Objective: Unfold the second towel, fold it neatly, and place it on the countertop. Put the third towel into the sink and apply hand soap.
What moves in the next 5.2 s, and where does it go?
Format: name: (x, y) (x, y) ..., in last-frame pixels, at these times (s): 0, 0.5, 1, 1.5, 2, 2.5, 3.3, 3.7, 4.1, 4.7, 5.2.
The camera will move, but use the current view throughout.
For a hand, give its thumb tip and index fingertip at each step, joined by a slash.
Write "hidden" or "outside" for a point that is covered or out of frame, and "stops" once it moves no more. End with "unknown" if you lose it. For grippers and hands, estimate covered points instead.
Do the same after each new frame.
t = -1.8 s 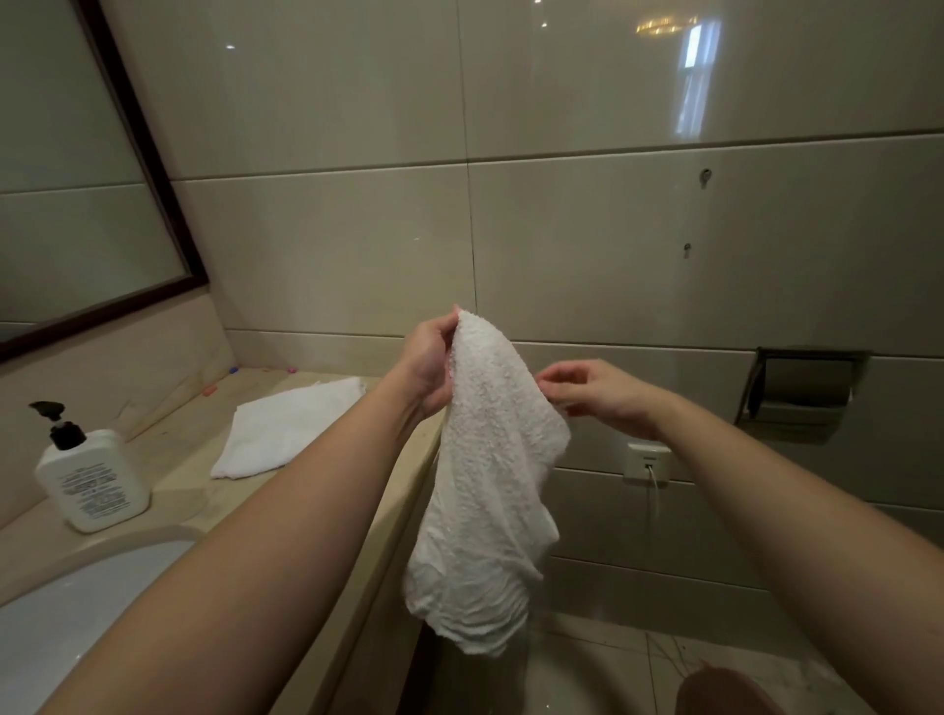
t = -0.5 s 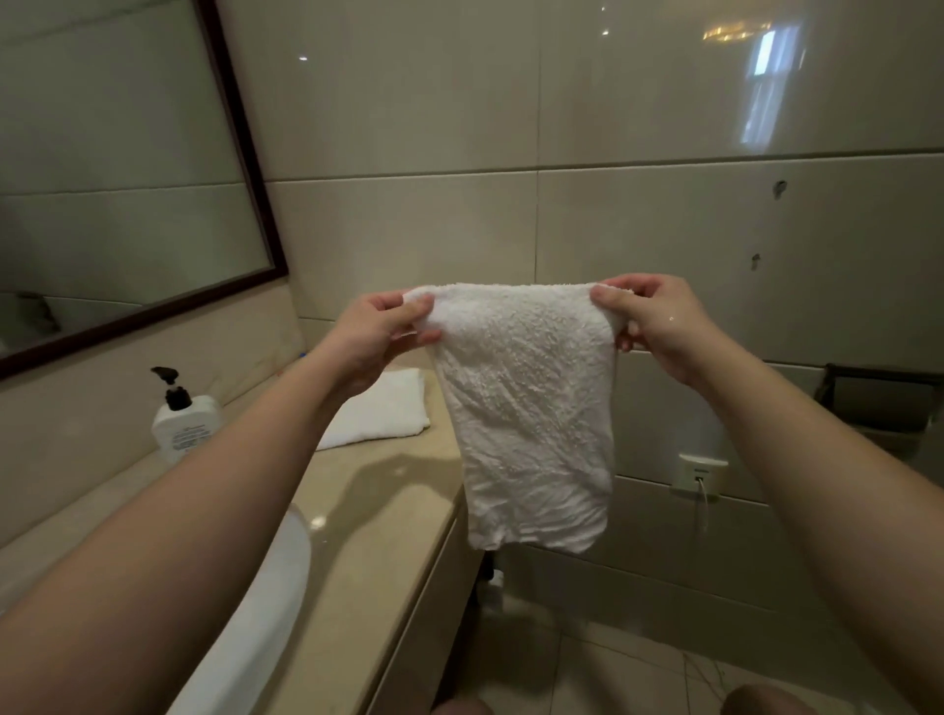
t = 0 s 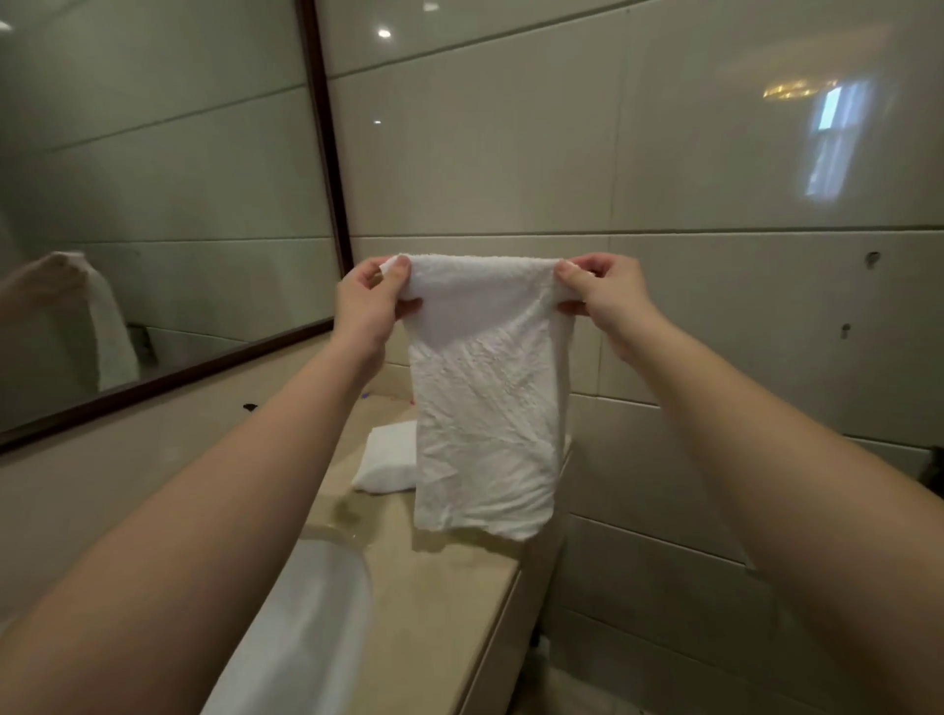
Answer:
plain white towel: (487, 391) (439, 421) (436, 505) (449, 480) (454, 481) (452, 479) (427, 413) (414, 433) (422, 441) stops
left hand: (402, 258)/(409, 266) (360, 360)/(366, 364) (365, 464)/(365, 462) (392, 416)/(394, 426) (411, 420)/(406, 433) (417, 454)/(392, 475) (395, 411)/(389, 405) (384, 421)/(380, 438) (389, 433)/(365, 440) (414, 432)/(404, 416) (371, 486)/(360, 472)
right hand: (555, 264)/(558, 273) (497, 367)/(498, 368) (494, 483)/(494, 483) (508, 432)/(507, 440) (506, 431)/(509, 437) (486, 453)/(515, 470) (463, 399)/(469, 389) (445, 409)/(455, 404) (454, 427)/(477, 413) (426, 428)/(438, 414) (388, 483)/(395, 461)

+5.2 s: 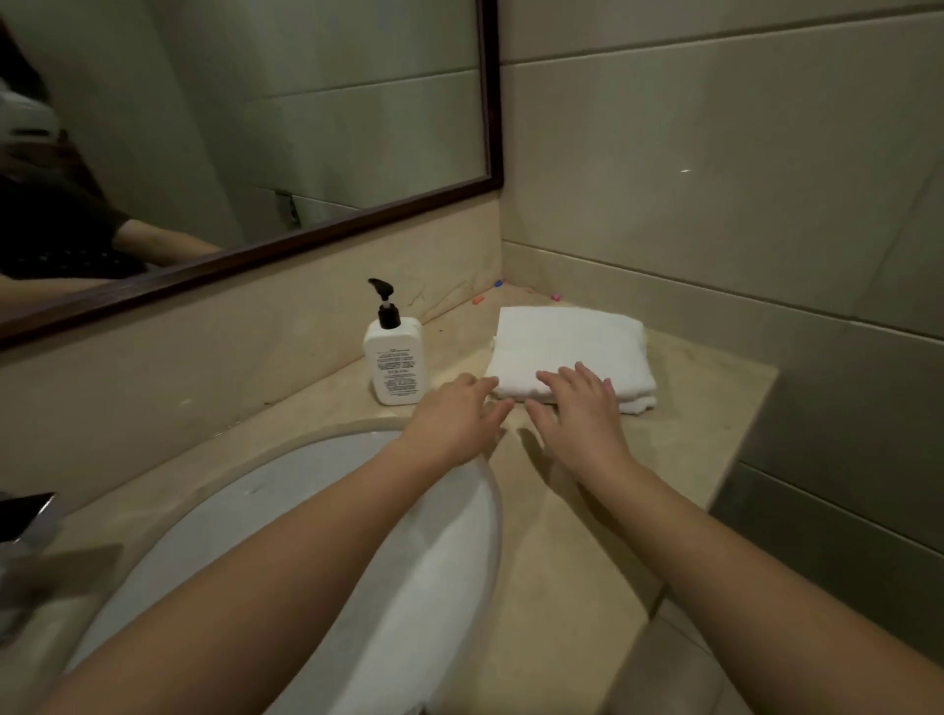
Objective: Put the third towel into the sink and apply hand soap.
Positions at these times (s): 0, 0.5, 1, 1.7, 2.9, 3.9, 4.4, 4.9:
white towel with red flower emblem: hidden outside outside outside (315, 543) (353, 591) stops
left hand: (506, 399)/(493, 378) (221, 627)/(235, 578) outside outside (191, 468)/(194, 505) (292, 498)/(290, 481) (362, 369)/(357, 364) (382, 362)/(375, 347)
right hand: (528, 399)/(536, 372) (223, 613)/(252, 534) outside outside (328, 435)/(330, 440) (370, 477)/(378, 464) (422, 360)/(445, 354) (406, 350)/(418, 340)

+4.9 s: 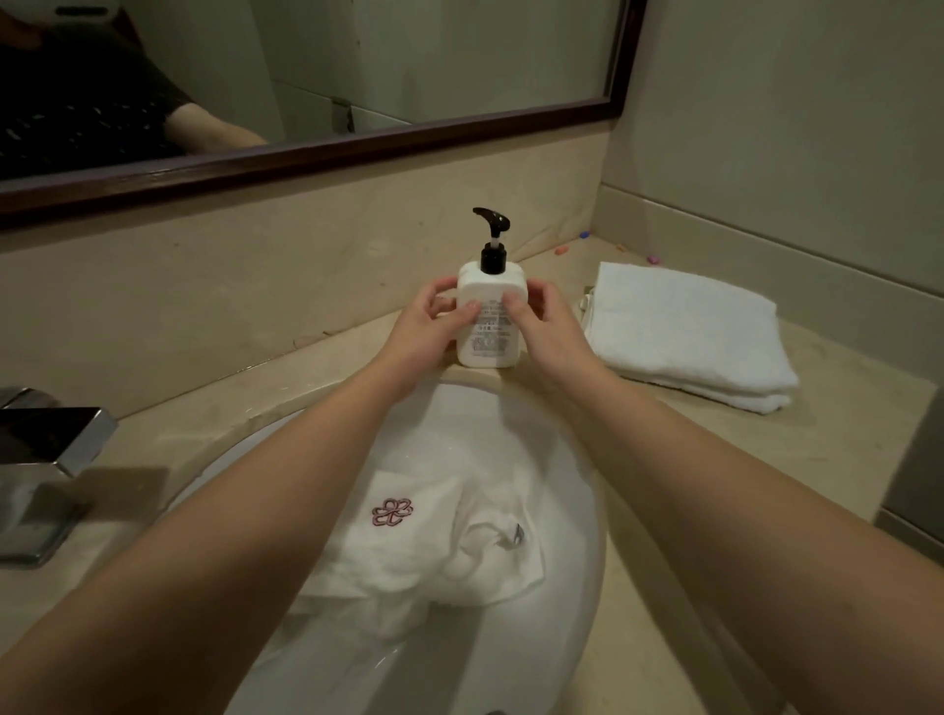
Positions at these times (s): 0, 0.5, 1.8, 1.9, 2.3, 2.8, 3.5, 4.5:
white soap pump bottle: (490, 313) (439, 448) (402, 575) (405, 576) (404, 499) (478, 356) (490, 299) (495, 301)
left hand: (475, 305)/(465, 286) (420, 446)/(398, 423) (370, 553)/(359, 539) (369, 558)/(361, 540) (365, 506)/(355, 475) (459, 358)/(445, 332) (476, 295)/(469, 278) (208, 545)/(207, 495)
right hand: (506, 295)/(516, 285) (456, 410)/(466, 366) (376, 539)/(360, 446) (376, 539)/(361, 444) (415, 469)/(419, 423) (503, 330)/(497, 314) (515, 273)/(516, 260) (278, 405)/(293, 381)

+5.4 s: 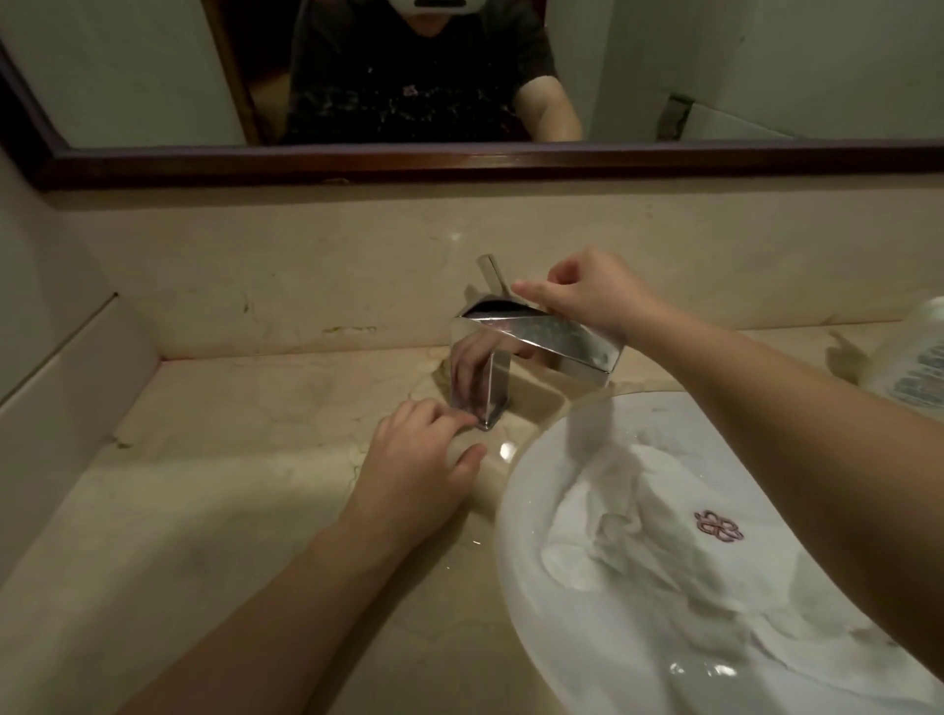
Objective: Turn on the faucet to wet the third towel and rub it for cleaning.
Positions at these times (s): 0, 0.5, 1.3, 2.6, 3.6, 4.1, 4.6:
white towel with red flower emblem: (701, 560) (701, 560) (701, 560) (738, 577) (662, 519) (616, 490) (644, 508)
left hand: (484, 442)/(475, 420) (477, 437)/(467, 421) (547, 474)/(544, 449) (831, 551)/(814, 570) (736, 447)/(698, 451) (604, 379)/(593, 399) (704, 459)/(680, 466)
right hand: (513, 281)/(554, 313) (500, 276)/(556, 304) (634, 431)/(685, 469) (854, 554)/(850, 557) (685, 419)/(677, 425) (669, 490)/(697, 516) (696, 444)/(692, 459)

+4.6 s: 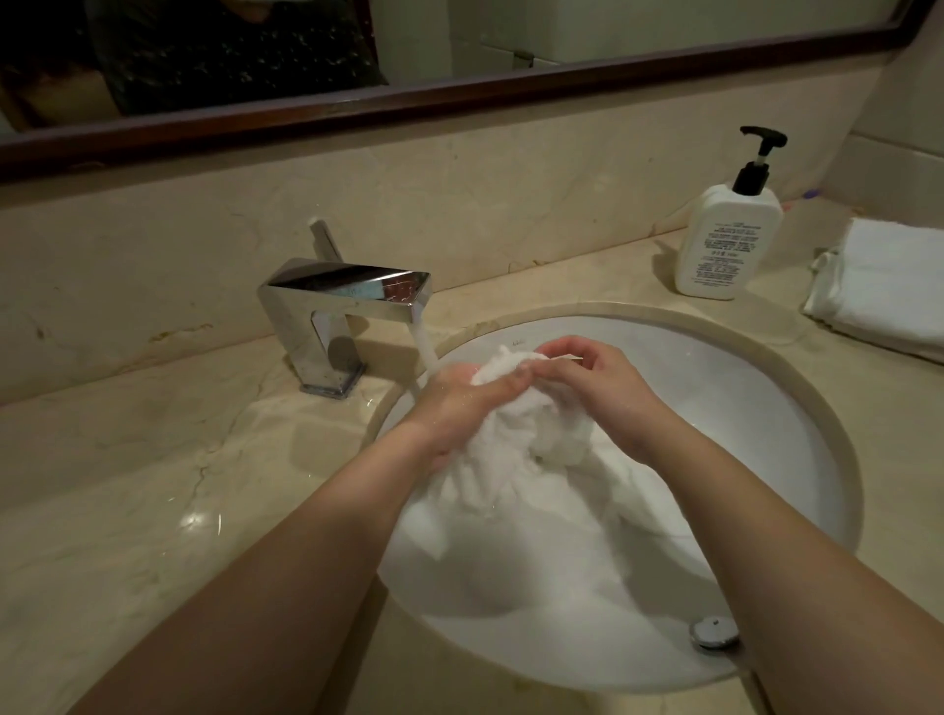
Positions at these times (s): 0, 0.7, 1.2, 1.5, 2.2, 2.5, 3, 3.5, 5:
white towel with red flower emblem: (516, 435) (502, 433) (518, 426) (526, 424) (546, 429) (544, 419) (563, 422) (533, 429) (531, 425)
left hand: (537, 371)/(529, 385) (505, 340)/(508, 372) (510, 309)/(513, 351) (517, 343)/(511, 384) (536, 411)/(519, 420) (512, 338)/(522, 361) (513, 422)/(500, 427) (513, 352)/(522, 358) (472, 330)/(469, 351)
right hand: (528, 359)/(529, 374) (515, 354)/(505, 371) (542, 347)/(549, 364) (562, 337)/(556, 353) (561, 333)/(559, 373) (554, 336)/(550, 364) (580, 329)/(573, 347) (515, 361)/(523, 359) (558, 346)/(565, 380)

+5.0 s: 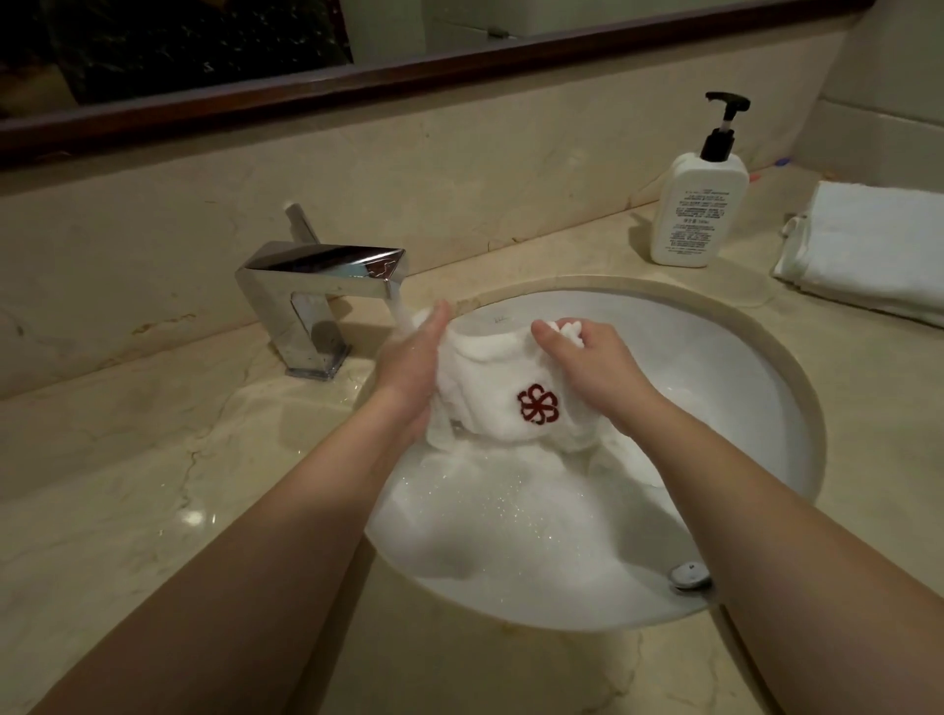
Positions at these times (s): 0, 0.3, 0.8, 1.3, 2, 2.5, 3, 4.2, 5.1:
white towel with red flower emblem: (513, 395) (502, 398) (458, 406) (394, 337) (404, 336) (462, 368) (566, 414) (593, 389) (582, 402)
left hand: (452, 306)/(451, 328) (414, 306)/(422, 344) (318, 337)/(356, 367) (300, 326)/(330, 324) (315, 311)/(345, 321) (344, 316)/(386, 354) (492, 363)/(464, 386) (545, 280)/(553, 323) (557, 298)/(561, 327)
right hand: (536, 318)/(545, 352) (542, 316)/(574, 364) (460, 299)/(470, 316) (345, 203)/(357, 219) (295, 205)/(306, 220) (477, 251)/(489, 292) (622, 379)/(657, 374) (641, 287)/(626, 318) (600, 312)/(612, 339)

